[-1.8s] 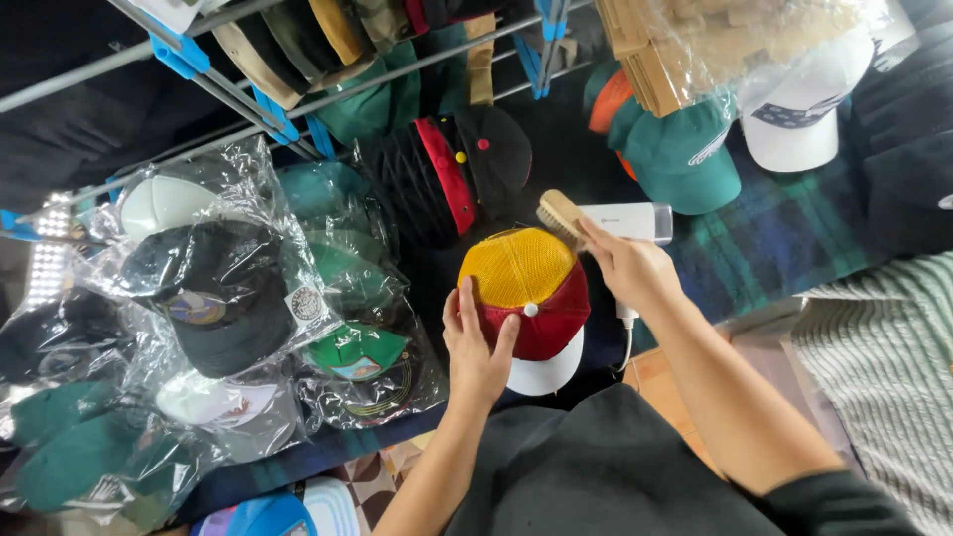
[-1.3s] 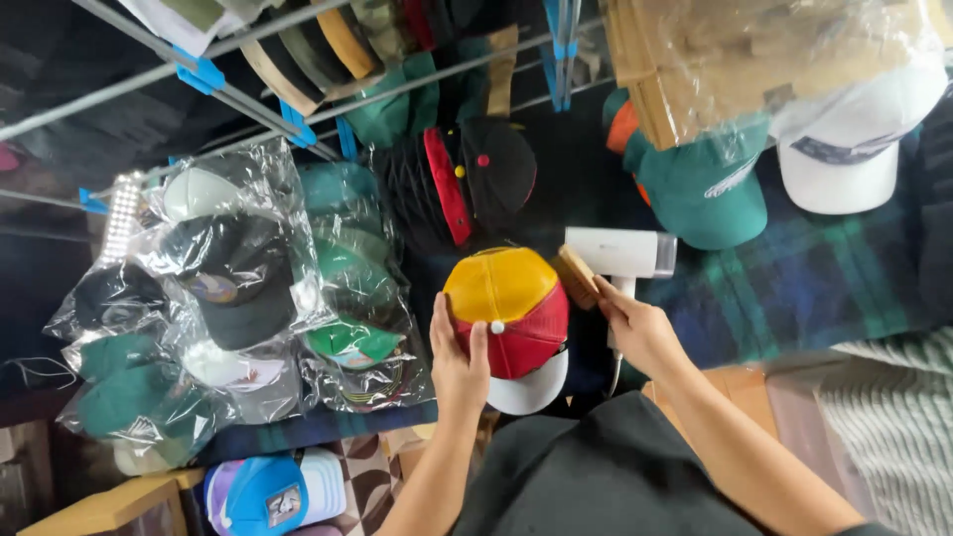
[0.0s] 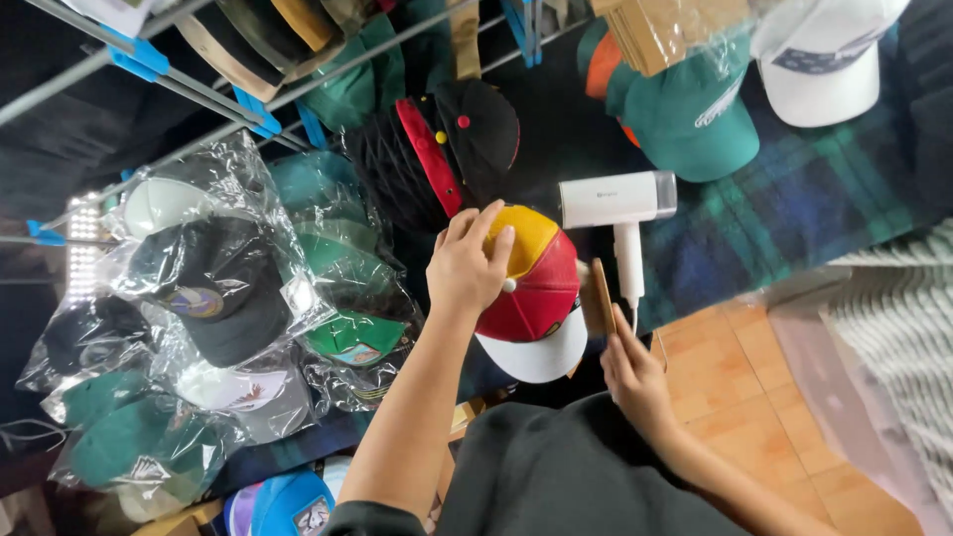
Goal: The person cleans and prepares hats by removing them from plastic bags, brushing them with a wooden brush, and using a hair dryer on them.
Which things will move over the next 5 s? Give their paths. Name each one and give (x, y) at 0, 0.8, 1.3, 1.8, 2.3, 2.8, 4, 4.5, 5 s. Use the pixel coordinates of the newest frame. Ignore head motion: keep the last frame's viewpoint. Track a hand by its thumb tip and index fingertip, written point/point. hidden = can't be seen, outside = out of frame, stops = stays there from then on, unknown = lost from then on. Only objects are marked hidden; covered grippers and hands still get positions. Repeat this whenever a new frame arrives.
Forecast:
wooden brush: (602, 308) (591, 323) (565, 358) (562, 345) (564, 338) (570, 278) (592, 289) stops
left hand: (510, 230)/(500, 202) (509, 227)/(498, 202) (511, 226)/(500, 202) (512, 227)/(502, 202) (511, 227)/(502, 201) (506, 229)/(497, 204) (505, 227)/(499, 201) (506, 226)/(500, 200) (474, 332)/(460, 305)
right hand: (606, 333)/(606, 300) (589, 354)/(602, 326) (566, 378)/(577, 345) (534, 361)/(579, 338) (525, 356)/(574, 315) (557, 336)/(565, 300) (589, 328)/(606, 293) (495, 373)/(468, 357) (607, 329)/(595, 306)

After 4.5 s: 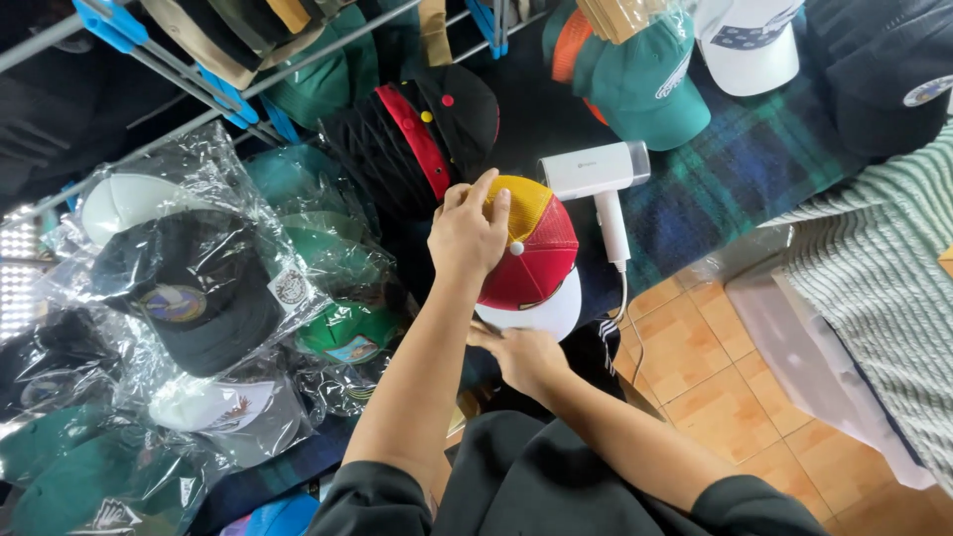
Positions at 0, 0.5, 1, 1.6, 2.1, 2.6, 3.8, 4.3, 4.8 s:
wooden brush: (593, 243) (599, 233) (459, 301) (548, 183) (699, 210) (711, 215) stops
clear plastic bag: hidden hidden outside outside outside outside (707, 49) (678, 119) (646, 182)
left hand: (503, 195)/(492, 173) (478, 307)/(458, 286) (508, 327)/(493, 312) (503, 331)/(502, 324) (456, 237)/(453, 223) (561, 184)/(558, 177) (635, 133)/(603, 112) (568, 193)/(562, 187) (563, 301)/(553, 254)
right hand: (501, 350)/(471, 337) (612, 281)/(599, 259) (507, 283)/(495, 288) (574, 220)/(556, 187) (708, 226)/(694, 232) outside/(721, 9) (799, 113)/(777, 114) (675, 213)/(666, 218) (659, 238)/(656, 259)

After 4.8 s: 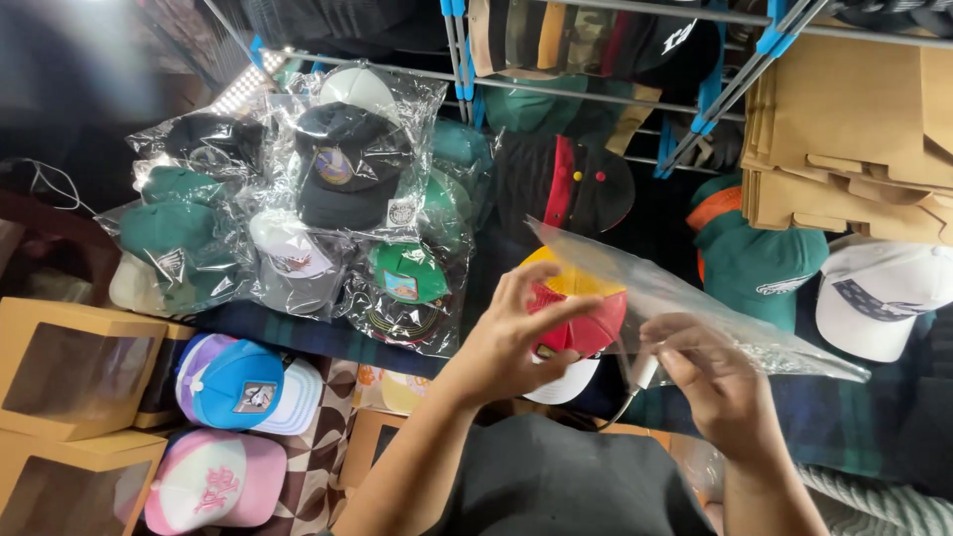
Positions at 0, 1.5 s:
clear plastic bag: (685, 305) (617, 263)
left hand: (571, 341)/(590, 300) (450, 272)/(465, 270)
right hand: (668, 352)/(655, 365) (632, 375)/(630, 383)

